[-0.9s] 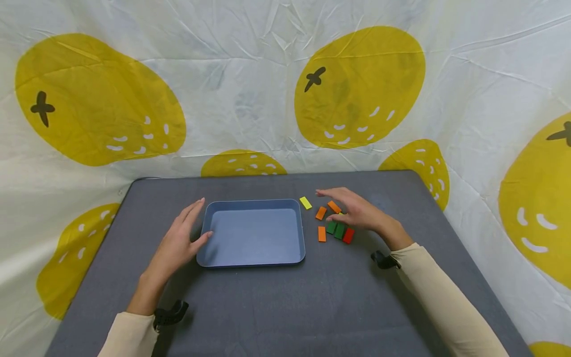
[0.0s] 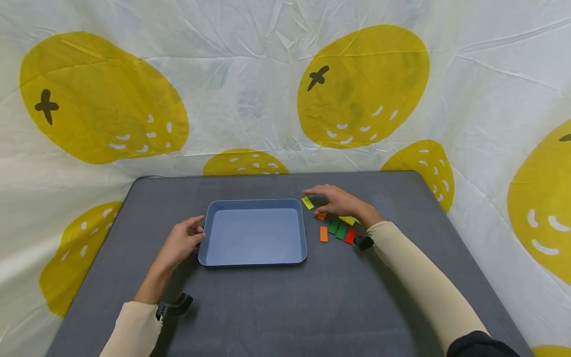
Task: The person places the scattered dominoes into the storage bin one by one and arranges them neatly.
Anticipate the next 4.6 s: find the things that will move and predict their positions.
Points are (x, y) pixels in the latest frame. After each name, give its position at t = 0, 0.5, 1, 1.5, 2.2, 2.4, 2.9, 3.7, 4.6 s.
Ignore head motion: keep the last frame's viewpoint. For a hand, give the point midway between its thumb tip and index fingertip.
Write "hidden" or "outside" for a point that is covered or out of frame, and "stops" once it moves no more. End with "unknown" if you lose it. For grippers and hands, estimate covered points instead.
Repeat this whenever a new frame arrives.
yellow domino: (308, 202) (308, 202) (307, 200) (309, 200) (310, 200) (310, 199) (310, 199) (302, 199) (287, 202)
right hand: (315, 204) (311, 202) (312, 202) (314, 202) (316, 203) (316, 201) (316, 202) (308, 204) (292, 207)

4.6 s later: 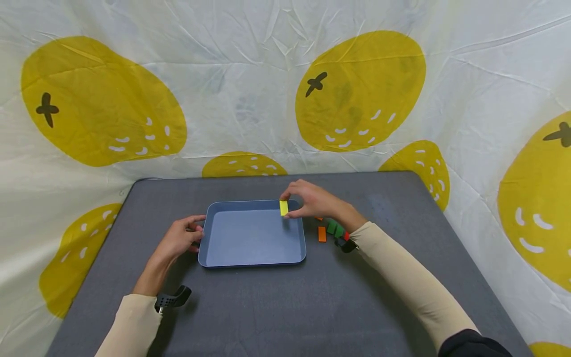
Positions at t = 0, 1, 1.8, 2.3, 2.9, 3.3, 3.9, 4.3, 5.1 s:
yellow domino: (284, 207) (265, 214) (245, 219) (233, 223) (221, 231) (218, 233) stops
right hand: (289, 211) (270, 218) (249, 223) (237, 226) (225, 234) (222, 237) (224, 234) (238, 230) (276, 217)

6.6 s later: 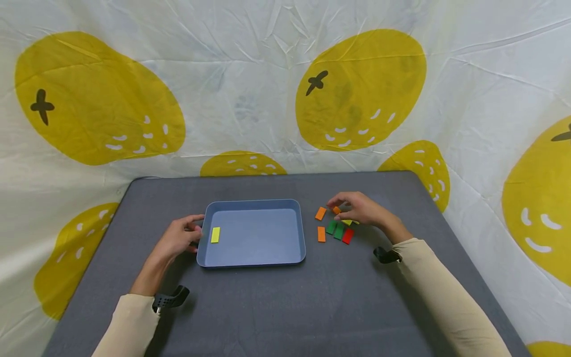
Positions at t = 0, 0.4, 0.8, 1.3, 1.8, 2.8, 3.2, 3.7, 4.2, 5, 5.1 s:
yellow domino: (346, 221) (346, 221) (346, 221) (343, 221) (342, 220) (341, 219) (339, 216) (331, 215) (322, 215) (302, 209) (299, 209)
right hand: (338, 213) (348, 218) (351, 221) (351, 222) (349, 222) (348, 220) (346, 218) (338, 217) (328, 216) (308, 213) (305, 213)

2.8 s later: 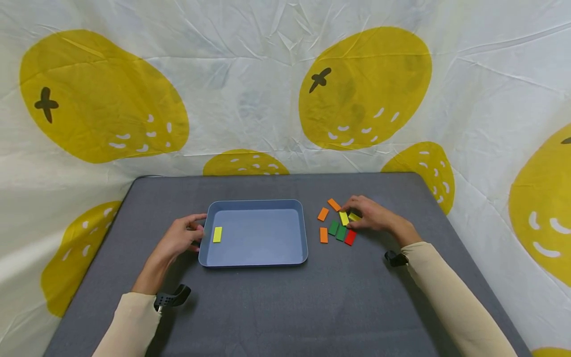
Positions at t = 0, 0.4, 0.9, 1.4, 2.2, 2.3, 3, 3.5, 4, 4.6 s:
yellow domino: (344, 218) (342, 215) (334, 214) (324, 213) (305, 208) (301, 208) (281, 215) (269, 218) (256, 223) (241, 226)
right hand: (351, 220) (349, 218) (341, 216) (331, 216) (311, 212) (307, 212) (285, 219) (273, 223) (260, 227) (245, 230)

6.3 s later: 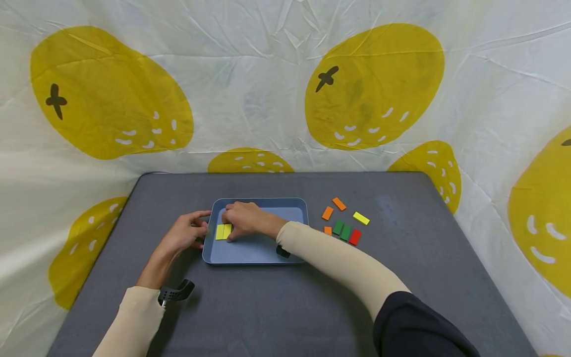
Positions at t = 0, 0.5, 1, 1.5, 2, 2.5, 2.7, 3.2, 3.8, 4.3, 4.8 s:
right hand: (231, 235) (230, 235) (238, 227) (251, 224) (270, 221) (291, 218) (300, 216) (320, 215) (343, 215) (357, 217) (365, 221)

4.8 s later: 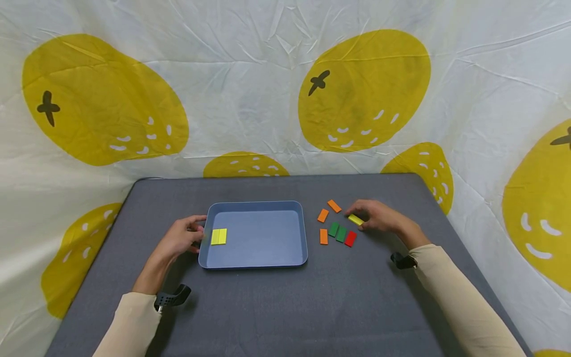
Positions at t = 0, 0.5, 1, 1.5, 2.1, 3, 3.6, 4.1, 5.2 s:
yellow domino: (356, 219) (357, 220) (356, 220) (355, 220) (351, 218) (333, 215) (313, 217) (297, 217) (264, 220)
right hand: (360, 222) (361, 223) (361, 222) (360, 222) (356, 221) (338, 218) (318, 219) (302, 219) (267, 223)

